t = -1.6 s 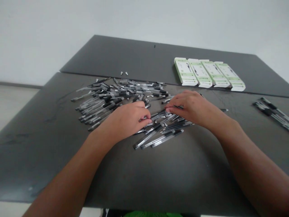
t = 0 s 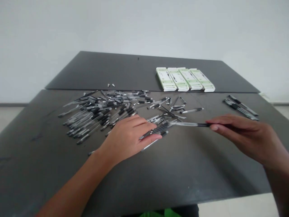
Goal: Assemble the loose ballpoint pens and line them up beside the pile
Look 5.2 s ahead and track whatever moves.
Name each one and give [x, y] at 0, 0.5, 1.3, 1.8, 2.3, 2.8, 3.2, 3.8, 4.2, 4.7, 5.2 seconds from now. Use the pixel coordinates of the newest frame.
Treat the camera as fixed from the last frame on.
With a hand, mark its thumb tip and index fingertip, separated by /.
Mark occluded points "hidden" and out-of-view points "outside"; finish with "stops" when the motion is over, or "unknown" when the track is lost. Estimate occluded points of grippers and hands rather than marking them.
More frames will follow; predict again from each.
capped black ballpoint pen: [197, 125] [239, 118] [237, 115] stops
clear pen barrel with black grip: [145, 144] [145, 144] [145, 144] [145, 144] [145, 144] [145, 144] [145, 143] [149, 140] [138, 103] [139, 101] [144, 101]
left hand: [158, 135]/[155, 129] [153, 128]/[153, 125] [130, 108]/[130, 111] [132, 130]/[132, 129] [133, 131]/[132, 132] [134, 141]/[132, 143] [137, 145]/[131, 149] [150, 149]/[145, 154] [132, 116]/[133, 117] [135, 115]/[133, 114] [142, 117]/[138, 116]
right hand: [210, 126]/[206, 123] [250, 128]/[250, 129] unknown

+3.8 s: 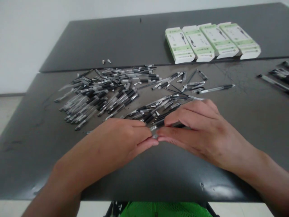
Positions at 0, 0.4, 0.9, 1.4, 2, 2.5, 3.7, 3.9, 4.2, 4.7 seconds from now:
clear pen barrel with black grip: [154, 128] [137, 81] [138, 77] [144, 76] [155, 107] [153, 110] [168, 132] stops
left hand: [154, 139]/[148, 144] [129, 99]/[132, 99] [132, 96]/[132, 95] [141, 98]/[137, 99] [159, 124]/[136, 128] [161, 126]/[135, 129] [168, 136]/[157, 158] [168, 137]/[158, 155] [170, 137]/[159, 154] [171, 137]/[159, 153]
right hand: [167, 136]/[162, 133] [179, 114]/[176, 111] [179, 118]/[178, 117] [183, 116]/[181, 115] [187, 122]/[184, 126] [186, 119]/[185, 124] unknown

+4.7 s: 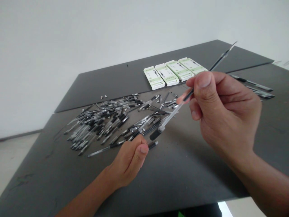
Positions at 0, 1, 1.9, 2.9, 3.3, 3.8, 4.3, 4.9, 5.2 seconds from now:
clear pen barrel with black grip: [147, 141] [132, 124] [121, 114] [113, 107] [109, 105] [111, 106] [116, 108] [135, 127] [145, 135]
thin black ink refill: [210, 71] [133, 116] [122, 107] [113, 100] [109, 98] [111, 99] [117, 102] [139, 123] [150, 132]
left hand: [145, 145]/[142, 160] [132, 131]/[134, 143] [119, 122]/[123, 131] [112, 117]/[116, 121] [110, 113]/[113, 119] [113, 114]/[115, 119] [117, 115]/[118, 121] [131, 132]/[132, 138] [140, 140]/[140, 148]
right hand: [197, 73]/[183, 88] [169, 93]/[162, 92] [157, 119]/[157, 119] [155, 120]/[154, 120] [140, 123]/[142, 125] [140, 123]/[144, 123] [140, 120]/[142, 120] [154, 104]/[161, 113] [156, 102]/[159, 112]

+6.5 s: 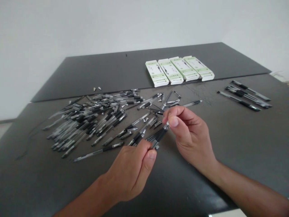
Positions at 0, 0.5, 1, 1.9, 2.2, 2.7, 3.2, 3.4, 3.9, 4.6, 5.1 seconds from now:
clear pen barrel with black grip: [153, 142] [153, 142] [152, 142] [153, 142] [151, 142] [152, 144] [151, 142] [152, 142] [151, 143] [164, 152] [173, 158]
silver cone pen tip: [168, 124] [166, 120] [162, 119] [160, 119] [160, 115] [164, 117] [165, 117] [167, 117] [170, 117] [189, 129] [204, 137]
left hand: [153, 152]/[153, 160] [154, 151]/[155, 158] [154, 151]/[154, 159] [153, 152]/[153, 161] [153, 150]/[154, 161] [155, 152]/[153, 166] [155, 152]/[153, 162] [153, 151]/[152, 159] [153, 151]/[152, 158] [159, 166]/[159, 168] [168, 174]/[160, 172]
right hand: [165, 116]/[164, 121] [167, 120]/[149, 112] [170, 112]/[147, 112] [164, 117]/[144, 119] [159, 120]/[145, 122] [162, 122]/[145, 128] [161, 124]/[148, 121] [163, 124]/[151, 121] [164, 125]/[150, 125] [158, 112]/[158, 106] [135, 101]/[135, 101]

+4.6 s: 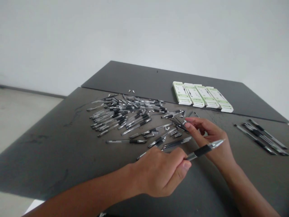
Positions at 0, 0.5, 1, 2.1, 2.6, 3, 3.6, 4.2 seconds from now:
clear pen barrel with black grip: [191, 156] [201, 162] [198, 160] [187, 151] [194, 158] [194, 158] [190, 151] [180, 145]
silver cone pen tip: [218, 143] [235, 150] hidden [216, 136] hidden hidden hidden [199, 130]
clear pen cap with black clip: hidden hidden hidden hidden hidden hidden [146, 112] [184, 113]
left hand: [187, 166]/[184, 168] [196, 172]/[186, 171] [195, 166]/[184, 168] [184, 154]/[178, 161] [190, 167]/[179, 168] [190, 165]/[179, 167] [185, 159]/[177, 162] [177, 152]/[175, 160]
right hand: [186, 125]/[184, 120] [162, 110]/[161, 110] [156, 113]/[156, 113] [155, 114]/[153, 113] [145, 112]/[143, 112] [144, 113]/[145, 113] [147, 112]/[146, 113] [184, 111]/[175, 104]

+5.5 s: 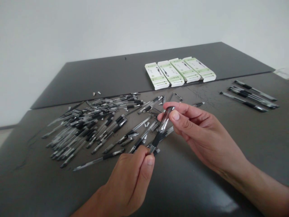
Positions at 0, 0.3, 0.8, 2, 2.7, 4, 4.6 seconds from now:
clear pen barrel with black grip: [152, 149] [151, 148] [150, 147] [239, 109] [247, 99] hidden hidden
clear pen cap with black clip: [167, 117] [164, 121] [164, 123] [257, 113] hidden hidden hidden
clear pen barrel with black grip: [149, 156] [149, 156] [149, 156] [149, 156] [149, 156] [149, 156] [151, 169]
left hand: [152, 157]/[153, 170] [151, 155]/[153, 168] [151, 153]/[153, 164] [146, 158]/[152, 154] [142, 153]/[144, 157] [134, 136]/[136, 137] [151, 183]/[140, 180]
right hand: [170, 113]/[162, 106] [165, 119]/[160, 110] [166, 122]/[158, 113] [239, 111]/[237, 111] [241, 102]/[242, 102] [161, 148]/[159, 145] [160, 167]/[159, 164]

